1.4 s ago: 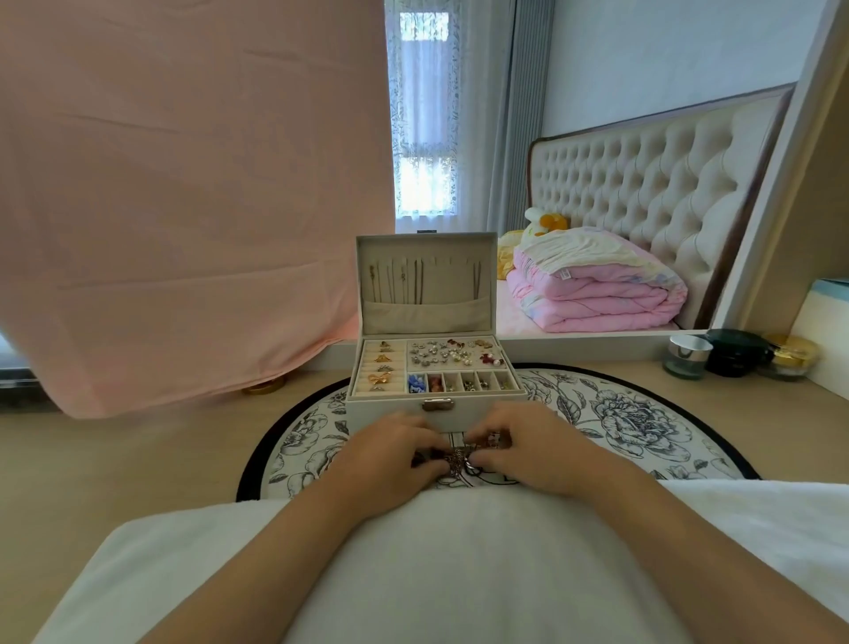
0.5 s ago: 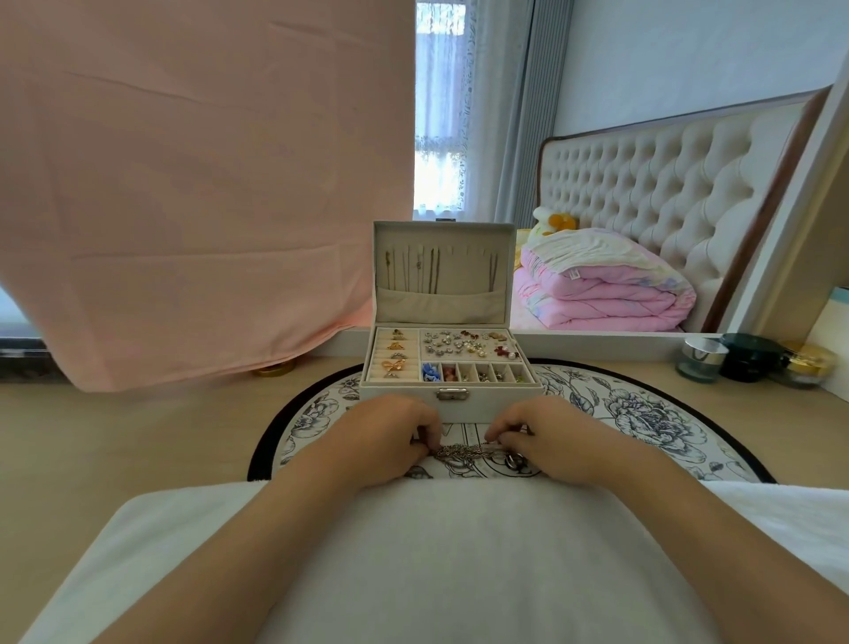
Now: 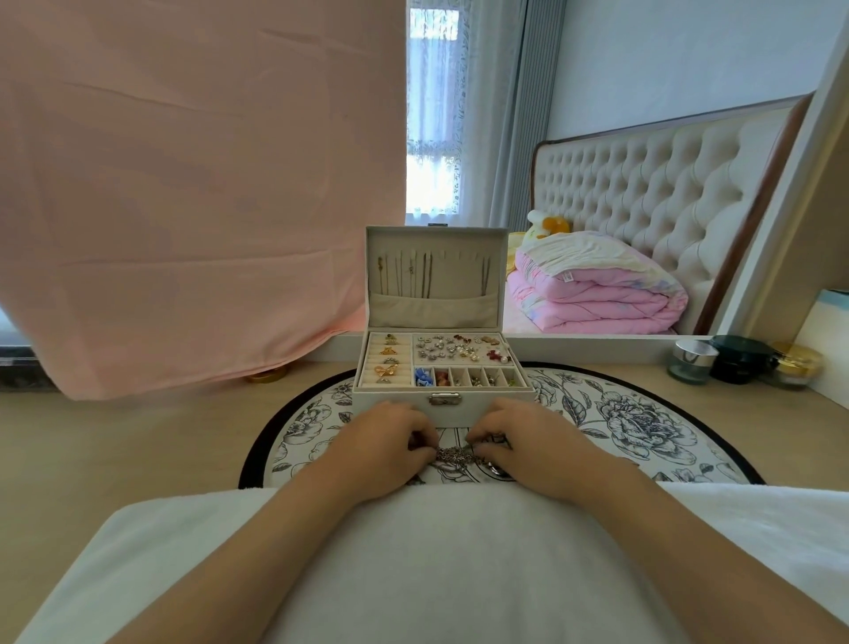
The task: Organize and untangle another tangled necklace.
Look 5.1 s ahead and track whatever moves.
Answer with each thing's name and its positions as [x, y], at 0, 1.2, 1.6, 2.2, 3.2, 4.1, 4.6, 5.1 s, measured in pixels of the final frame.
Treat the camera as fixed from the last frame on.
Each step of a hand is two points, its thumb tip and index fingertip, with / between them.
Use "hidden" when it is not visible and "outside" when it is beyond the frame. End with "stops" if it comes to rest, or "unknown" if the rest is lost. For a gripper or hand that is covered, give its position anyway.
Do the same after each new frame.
tangled chain necklace with ring pendant: [459, 458] [464, 532] [467, 536] [461, 552] [420, 485] [426, 555] [451, 526] [431, 515]
left hand: [438, 446]/[440, 441] [426, 496]/[428, 502] [447, 534]/[453, 523] [443, 534]/[445, 523] [387, 427]/[388, 439] [404, 500]/[414, 487] [441, 534]/[443, 521] [416, 455]/[411, 467]
right hand: [472, 442]/[463, 433] [492, 493]/[474, 492] [482, 503]/[466, 512] [451, 536]/[468, 545] [485, 426]/[470, 446] [459, 498]/[463, 495] [458, 495]/[456, 513] [463, 477]/[477, 513]

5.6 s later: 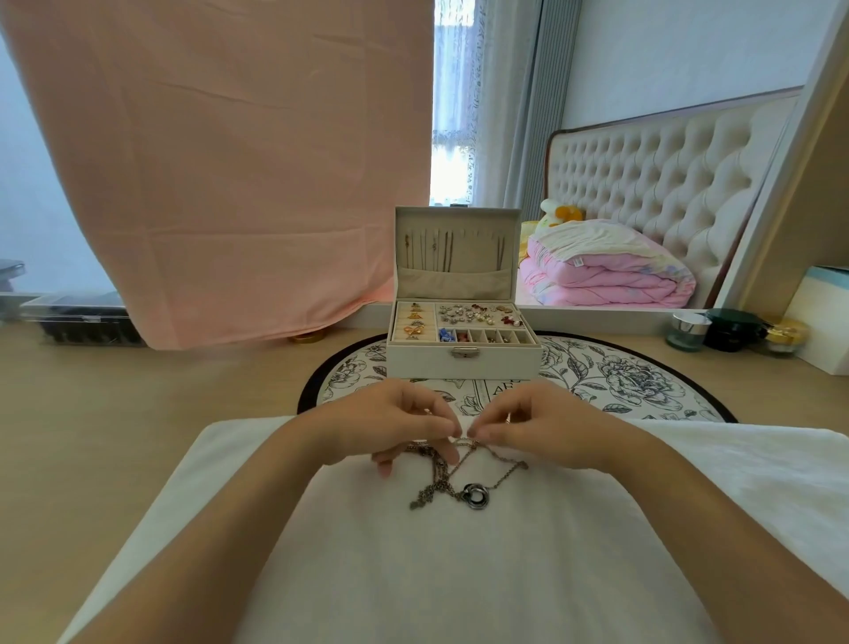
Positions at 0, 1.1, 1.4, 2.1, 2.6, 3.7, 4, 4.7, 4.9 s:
tangled chain necklace with ring pendant: [455, 475] [462, 472] [460, 467] [459, 456] [456, 432] [442, 429] [445, 405] [433, 456] [428, 470]
left hand: [452, 425]/[458, 436] [464, 432]/[468, 434] [454, 414]/[460, 424] [442, 409]/[455, 405] [428, 381]/[432, 398] [422, 435]/[424, 441] [399, 370]/[408, 376] [404, 418]/[393, 440] [416, 413]/[422, 444]
right hand: [475, 436]/[467, 434] [504, 415]/[506, 425] [513, 410]/[515, 412] [503, 360]/[493, 381] [531, 339]/[532, 358] [475, 424]/[471, 426] [493, 381]/[489, 393] [513, 426]/[518, 436] [487, 426]/[483, 438]

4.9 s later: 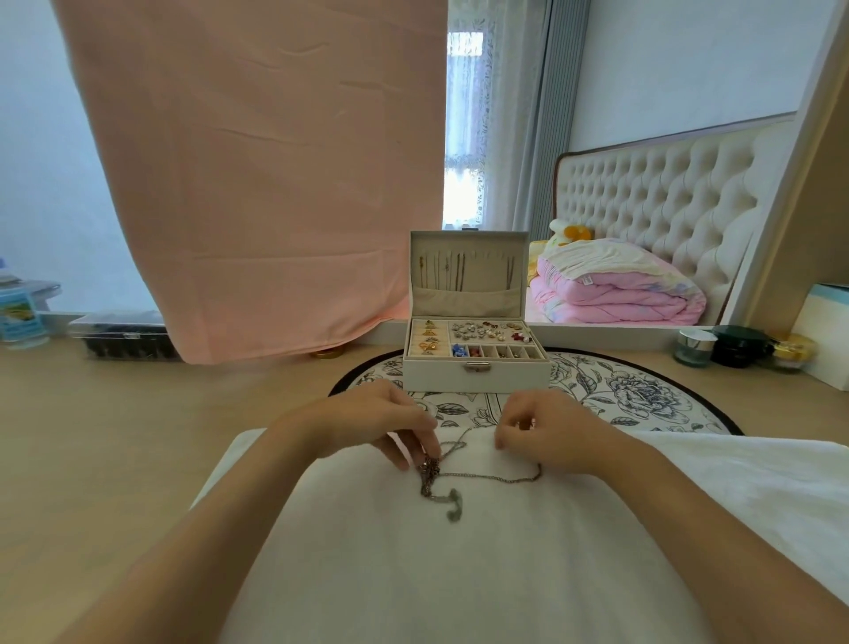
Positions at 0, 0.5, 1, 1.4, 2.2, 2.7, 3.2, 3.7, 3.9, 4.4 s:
tangled chain necklace with ring pendant: [444, 475] [438, 465] [413, 442] [406, 438] [442, 410] [490, 450] [475, 419] [476, 451] [467, 450] [465, 437]
left hand: [433, 421]/[438, 450] [419, 421]/[425, 427] [385, 374]/[395, 379] [374, 405]/[386, 406] [434, 413]/[435, 427] [482, 426]/[488, 427] [443, 395]/[449, 402] [438, 459]/[451, 452] [433, 454]/[453, 441] [453, 414]/[447, 422]
right hand: [499, 435]/[495, 446] [465, 414]/[462, 421] [509, 388]/[501, 397] [531, 417]/[518, 415] [459, 382]/[459, 389] [513, 399]/[516, 411] [519, 397]/[521, 407] [532, 453]/[525, 454] [484, 431]/[463, 423] [463, 420]/[463, 425]

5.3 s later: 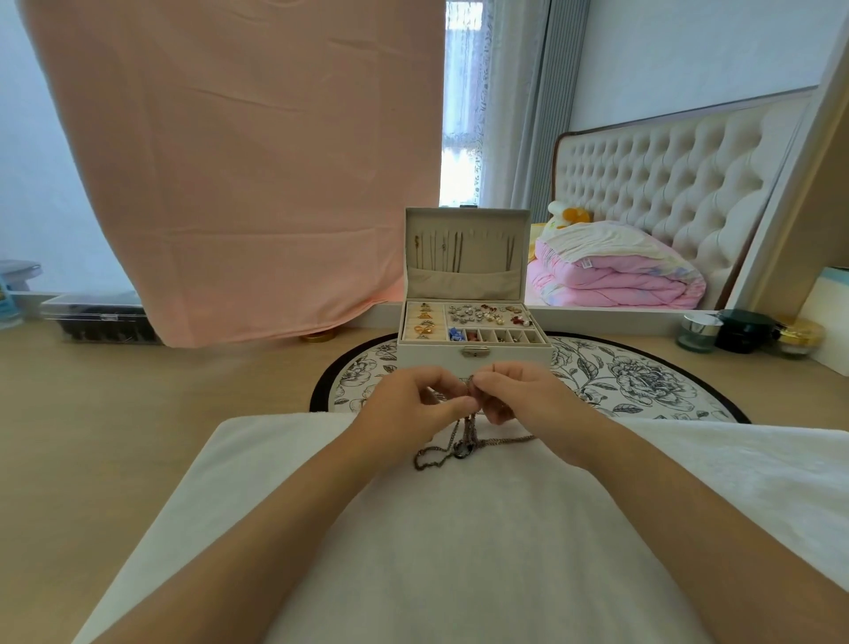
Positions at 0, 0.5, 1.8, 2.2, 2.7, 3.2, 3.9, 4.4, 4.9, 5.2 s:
tangled chain necklace with ring pendant: [464, 433] [461, 423] [477, 413] [460, 426] [460, 433] [454, 436] [443, 437] [446, 427] [442, 426] [444, 416]
left hand: [478, 400]/[475, 398] [456, 384]/[459, 388] [423, 378]/[434, 375] [433, 394]/[430, 396] [440, 378]/[456, 390] [369, 384]/[366, 388] [401, 417]/[403, 422] [424, 388]/[435, 388] [429, 424]/[446, 409] [419, 407]/[441, 399]
right hand: [473, 378]/[468, 398] [465, 377]/[472, 411] [479, 384]/[483, 404] [500, 363]/[489, 369] [471, 378]/[456, 381] [476, 400]/[455, 385] [470, 437]/[475, 438] [474, 379]/[475, 388] [450, 433]/[451, 432] [480, 386]/[476, 397]

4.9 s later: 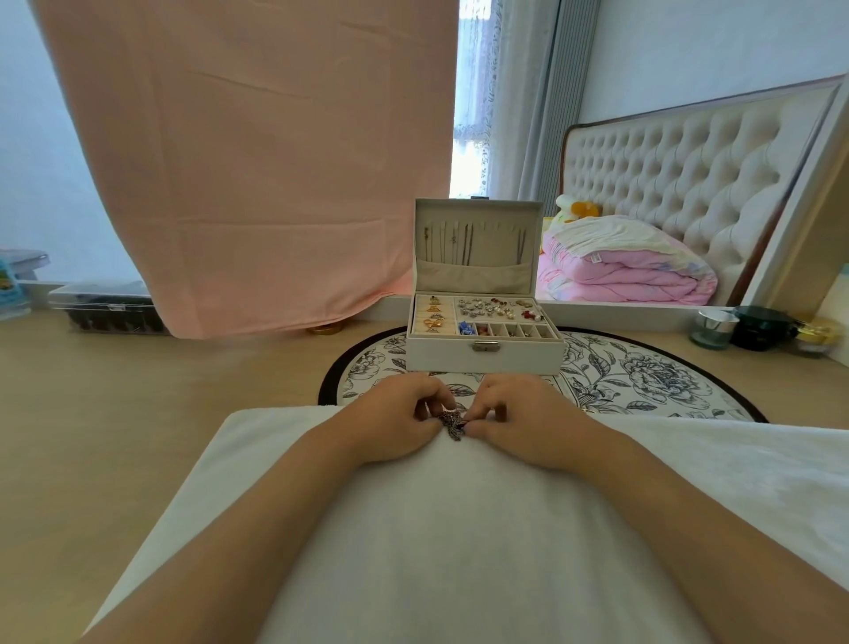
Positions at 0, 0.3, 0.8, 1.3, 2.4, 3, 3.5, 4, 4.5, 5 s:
tangled chain necklace with ring pendant: [452, 421] [455, 411] [460, 417] [469, 431] [466, 423] [465, 425] [471, 422] [454, 436] stops
left hand: [439, 419]/[457, 404] [429, 401]/[451, 394] [425, 399]/[450, 381] [463, 433]/[464, 424] [464, 413]/[474, 423] [471, 411]/[480, 419] [473, 410]/[470, 417] [467, 403]/[467, 410] [473, 407]/[468, 422] [472, 399]/[472, 411]
right hand: [461, 429]/[462, 428] [492, 382]/[488, 392] [495, 378]/[488, 387] [495, 445]/[511, 448] [486, 409]/[475, 406] [477, 401]/[475, 407] [479, 397]/[478, 415] [473, 395]/[480, 421] [473, 407]/[473, 423] [464, 413]/[467, 410]

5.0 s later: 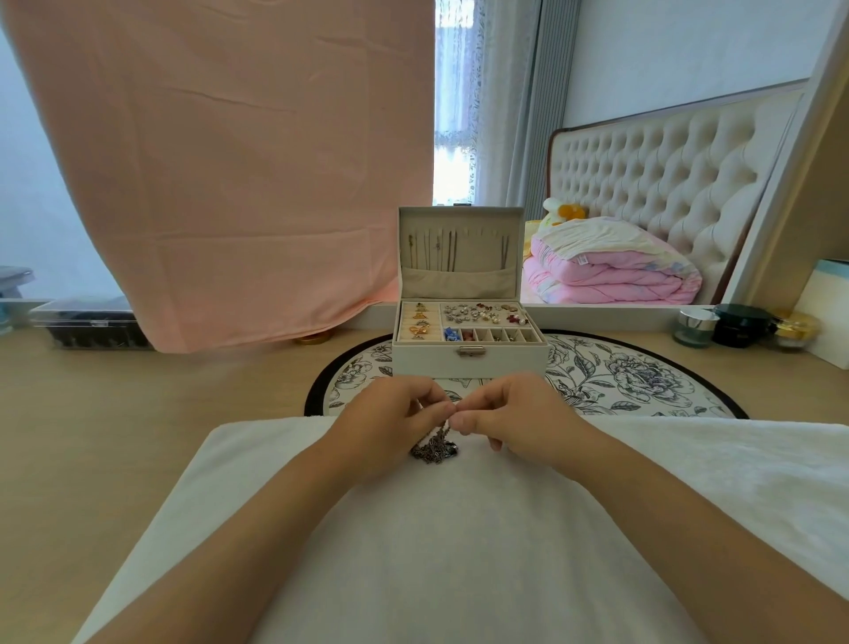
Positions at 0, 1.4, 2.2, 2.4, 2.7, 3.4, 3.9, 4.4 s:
tangled chain necklace with ring pendant: [436, 445] [446, 444] [444, 421] [452, 429] [450, 445] [451, 457] [464, 449] [459, 447]
left hand: [455, 405]/[456, 417] [462, 419]/[461, 409] [414, 422]/[430, 412] [406, 425]/[420, 419] [402, 438]/[419, 431] [419, 404]/[437, 405] [423, 429]/[426, 420] [409, 392]/[418, 396]
right hand: [448, 419]/[451, 416] [457, 433]/[455, 426] [528, 344]/[523, 354] [512, 358]/[518, 373] [504, 420]/[508, 425] [497, 487]/[498, 484] [461, 399]/[429, 391] [449, 400]/[443, 407]

